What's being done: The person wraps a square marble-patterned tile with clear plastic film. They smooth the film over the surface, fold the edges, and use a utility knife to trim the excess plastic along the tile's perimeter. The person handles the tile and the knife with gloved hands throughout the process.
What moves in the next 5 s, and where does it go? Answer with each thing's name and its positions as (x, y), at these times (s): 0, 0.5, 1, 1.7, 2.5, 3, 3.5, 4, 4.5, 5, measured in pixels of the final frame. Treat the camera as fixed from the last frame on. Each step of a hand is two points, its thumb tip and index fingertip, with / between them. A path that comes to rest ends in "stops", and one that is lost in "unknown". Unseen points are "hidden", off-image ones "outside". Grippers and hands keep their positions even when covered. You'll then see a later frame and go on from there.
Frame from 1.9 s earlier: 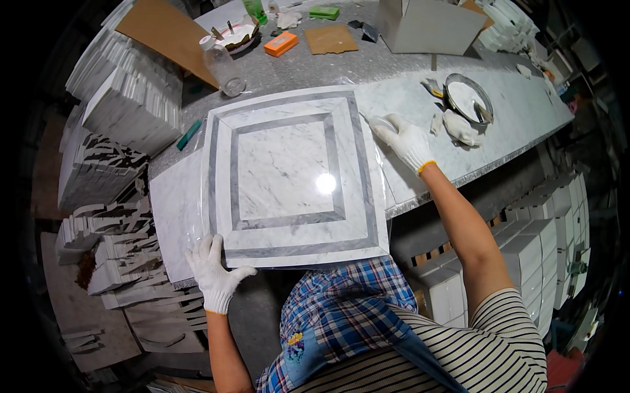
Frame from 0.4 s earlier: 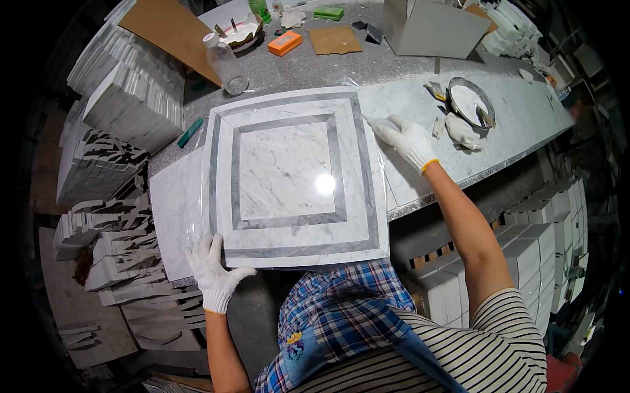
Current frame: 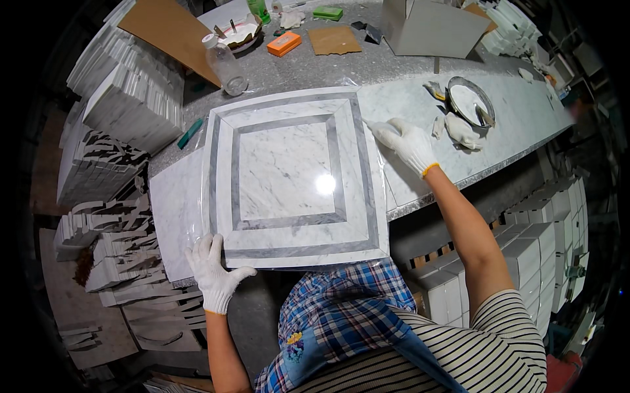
small squeeze bottle with red label: (384, 130) (385, 134) (387, 141) (389, 153) (390, 167) (392, 177) (393, 184) (394, 194) (396, 204) (398, 215)
right hand: (379, 131)/(387, 130) (381, 137)/(389, 133) (381, 144)/(391, 144) (385, 158)/(393, 153) (385, 171)/(396, 170) (387, 180)/(398, 181) (389, 187)/(400, 189) (391, 196)/(398, 194) (392, 207)/(400, 204) (395, 218)/(400, 212)

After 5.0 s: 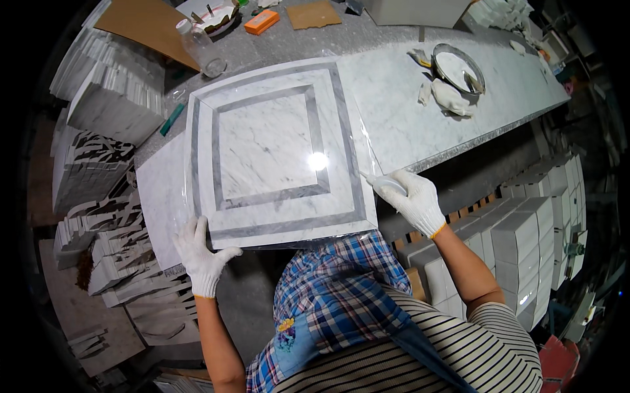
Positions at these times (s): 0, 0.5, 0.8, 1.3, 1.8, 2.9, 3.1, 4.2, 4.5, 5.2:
small squeeze bottle with red label: (387, 185) (388, 190) (388, 190) (390, 198) (390, 205) (399, 196) (409, 146) (410, 113) stops
right hand: (383, 188)/(388, 182) (385, 193)/(388, 184) (385, 193)/(389, 185) (385, 200)/(391, 193) (388, 207)/(391, 200) (399, 201)/(398, 193) (409, 152)/(412, 142) (419, 128)/(422, 120) (390, 183)/(392, 194) (363, 207)/(375, 214)

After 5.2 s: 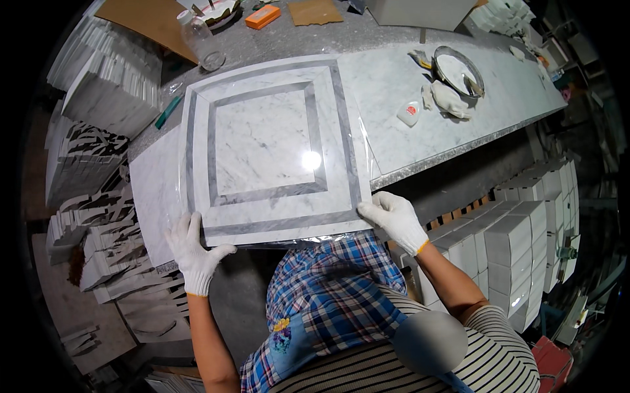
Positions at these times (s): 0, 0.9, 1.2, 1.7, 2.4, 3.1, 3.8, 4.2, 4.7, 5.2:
square marble tile with grey borders and clear film: (264, 142) (265, 141) (264, 141) (264, 139) (260, 138) (252, 140) (242, 141) (243, 139) (242, 140) (242, 153)
left hand: (236, 249)/(195, 215) (231, 248)/(195, 212) (230, 248)/(196, 212) (234, 244)/(198, 210) (219, 237)/(188, 201) (197, 227)/(176, 192) (295, 258)/(284, 264) (289, 257)/(278, 270) (284, 260)/(272, 273) (243, 281)/(236, 282)
right hand: (361, 206)/(372, 213) (347, 235)/(371, 204) (347, 236)/(372, 203) (349, 232)/(374, 205) (335, 241)/(363, 216) (320, 247)/(333, 229) (300, 259)/(290, 249) (351, 112)/(352, 100) (348, 97)/(358, 99) (360, 148)/(368, 146)

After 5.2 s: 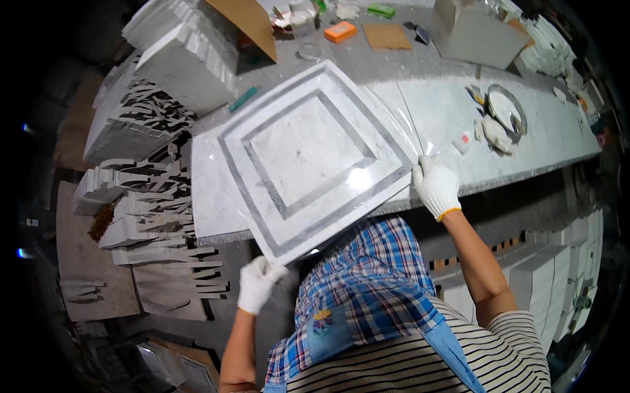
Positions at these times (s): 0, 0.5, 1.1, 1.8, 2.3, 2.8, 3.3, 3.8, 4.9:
left hand: (282, 269)/(274, 270) (230, 250)/(226, 246) stops
right hand: (415, 166)/(422, 166) (386, 241)/(402, 212) (379, 242)/(401, 204) (380, 242)/(402, 204) (397, 207)/(403, 214) (395, 206)/(402, 216) (399, 208)/(404, 219) (381, 249)/(401, 206) (414, 203)/(420, 195)

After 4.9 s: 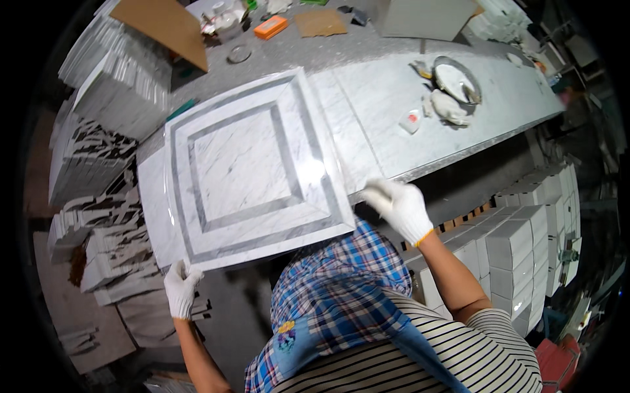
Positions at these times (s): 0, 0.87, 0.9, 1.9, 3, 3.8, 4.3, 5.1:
small squeeze bottle with red label: (411, 121) (372, 128) (364, 131) (264, 245) (219, 285) (193, 273) (183, 273) (186, 279)
left hand: (197, 273)/(189, 266) (201, 271)/(190, 268) (202, 271)/(191, 267) (208, 256)/(223, 249) (226, 278)/(222, 272) (197, 264)/(197, 265) (181, 266)/(187, 264) (178, 272)/(188, 271)
right hand: (367, 194)/(374, 183) (367, 135)/(374, 130) (360, 140)/(366, 133) (270, 252)/(265, 231) (272, 265)/(241, 244) (275, 246)/(243, 207) (275, 245)/(246, 211) (273, 246)/(245, 214)

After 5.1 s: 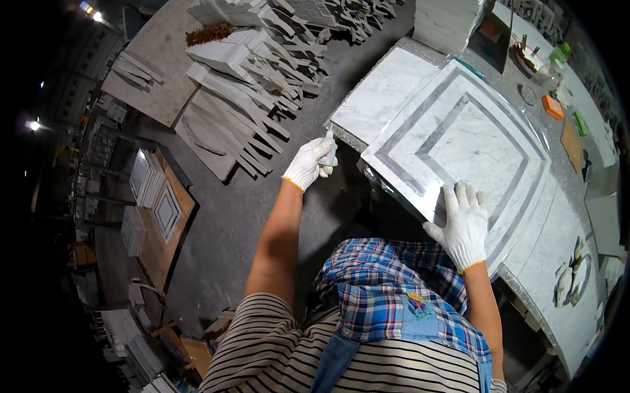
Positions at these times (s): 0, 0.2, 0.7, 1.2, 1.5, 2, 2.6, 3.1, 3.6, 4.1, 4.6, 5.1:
small squeeze bottle with red label: (329, 152) (326, 165) (344, 147) (391, 125) (352, 90) (304, 78) (439, 168) (460, 200) (525, 252) hidden hidden hidden
left hand: (329, 140)/(334, 149) (330, 154)/(331, 161) (352, 153)/(350, 143) (400, 132)/(388, 115) (358, 92)/(349, 85) (310, 73)/(310, 72) (442, 176)/(443, 162) (457, 208)/(458, 196) (440, 217)/(449, 186) (397, 212)/(400, 191) (398, 212)/(403, 183) (379, 189)/(368, 146)
right hand: (432, 225)/(451, 187) (432, 225)/(452, 187) (431, 226)/(450, 188) (432, 226)/(450, 188) (430, 226)/(449, 189) (429, 226)/(449, 188) (425, 224)/(448, 192) (460, 210)/(477, 191) (533, 242)/(536, 232) (584, 270)/(578, 279) (589, 259)/(597, 261) (503, 270)/(519, 256)

